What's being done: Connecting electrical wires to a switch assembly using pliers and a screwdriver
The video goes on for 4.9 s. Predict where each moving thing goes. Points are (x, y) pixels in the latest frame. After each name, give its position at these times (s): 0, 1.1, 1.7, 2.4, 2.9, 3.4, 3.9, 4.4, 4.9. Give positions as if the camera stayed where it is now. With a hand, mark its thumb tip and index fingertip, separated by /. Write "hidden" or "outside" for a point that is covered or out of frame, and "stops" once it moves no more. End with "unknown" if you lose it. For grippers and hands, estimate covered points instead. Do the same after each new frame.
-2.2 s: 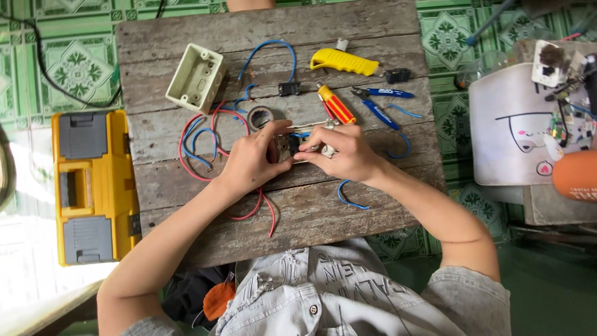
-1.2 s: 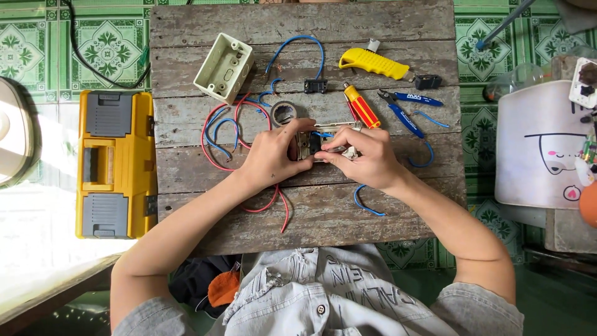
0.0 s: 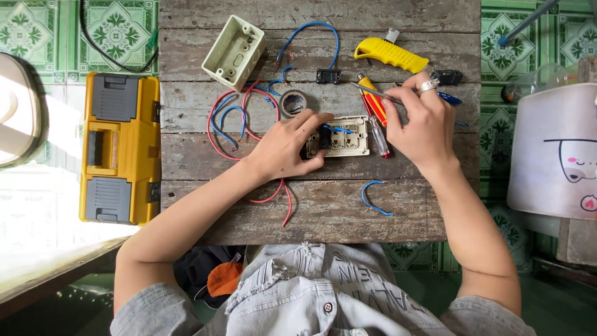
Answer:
thin metal screwdriver: (377, 92) (348, 110) (352, 110) (351, 111) (351, 111) (351, 111) (351, 111) (351, 111) (359, 112)
short blue jumper wire: (279, 80) (285, 81) (281, 73) (348, 153) (342, 146) (335, 154) (333, 154) (334, 147) (335, 146)
left hand: (321, 154)/(332, 118) (269, 89)/(274, 80) (273, 86)/(268, 85) (332, 157)/(335, 156) (325, 161)/(329, 123) (318, 158)/(327, 121) (319, 157)/(328, 121) (324, 144)/(323, 143) (322, 141)/(324, 141)
right hand: (385, 100)/(390, 98) (363, 113)/(359, 112) (365, 113)/(362, 111) (335, 153)/(337, 152) (340, 145)/(340, 144) (338, 151)/(338, 153) (337, 149)/(335, 149) (340, 144)/(336, 142) (397, 108)/(393, 109)

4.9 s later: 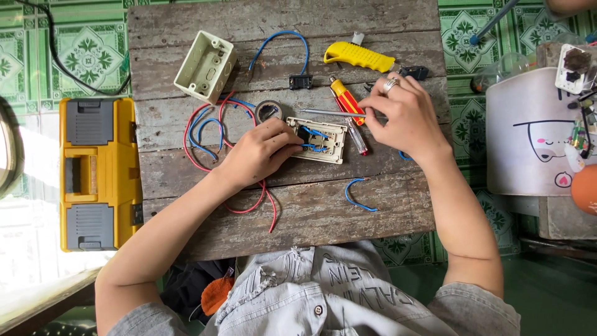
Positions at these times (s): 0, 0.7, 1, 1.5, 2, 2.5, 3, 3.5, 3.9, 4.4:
white switch assembly plate: (315, 141) (314, 138) (315, 138) (317, 142) (313, 142) (314, 142) (314, 140) (307, 132) (306, 132) (312, 134)
thin metal screwdriver: (334, 113) (351, 127) (334, 148) (324, 152) (317, 157) (315, 157) (316, 153) (326, 145) (321, 143) (313, 144)
short blue jumper wire: (313, 147) (312, 146) (313, 147) (299, 156) (291, 151) (292, 150) (298, 152) (309, 143) (305, 138) (296, 134)
left hand: (300, 144)/(302, 143) (299, 146)/(299, 145) (300, 146)/(299, 146) (298, 142)/(299, 144) (294, 135)/(296, 138) (293, 134)/(295, 137) (295, 136)/(294, 138) (296, 141)/(300, 140) (289, 138)/(292, 136) (281, 137)/(284, 136)
right hand: (370, 106)/(366, 108) (364, 126)/(361, 127) (343, 148)/(342, 147) (339, 158)/(339, 159) (329, 168)/(329, 168) (325, 169)/(321, 167) (327, 161)/(326, 155) (328, 147)/(327, 144) (328, 144)/(327, 145) (323, 145)/(322, 147)

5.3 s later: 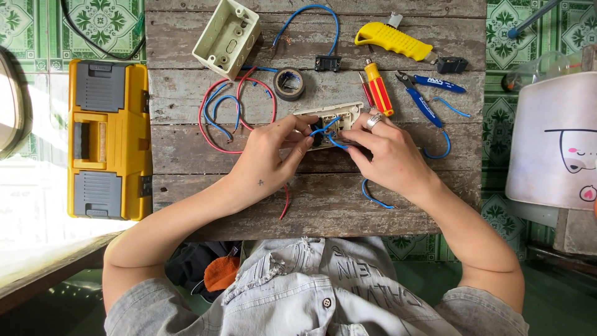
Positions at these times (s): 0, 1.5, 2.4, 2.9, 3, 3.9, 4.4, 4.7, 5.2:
short blue jumper wire: (334, 141) (330, 144) (328, 122) (329, 141) (330, 141) (332, 145) (333, 142) stops
left hand: (309, 138)/(311, 137) (310, 141)/(312, 139) (306, 126)/(308, 125) (314, 135)/(318, 134) (314, 134)/(318, 134) (312, 139)/(318, 138) (313, 141)/(316, 140) (314, 137)/(321, 132) (314, 136)/(319, 136)

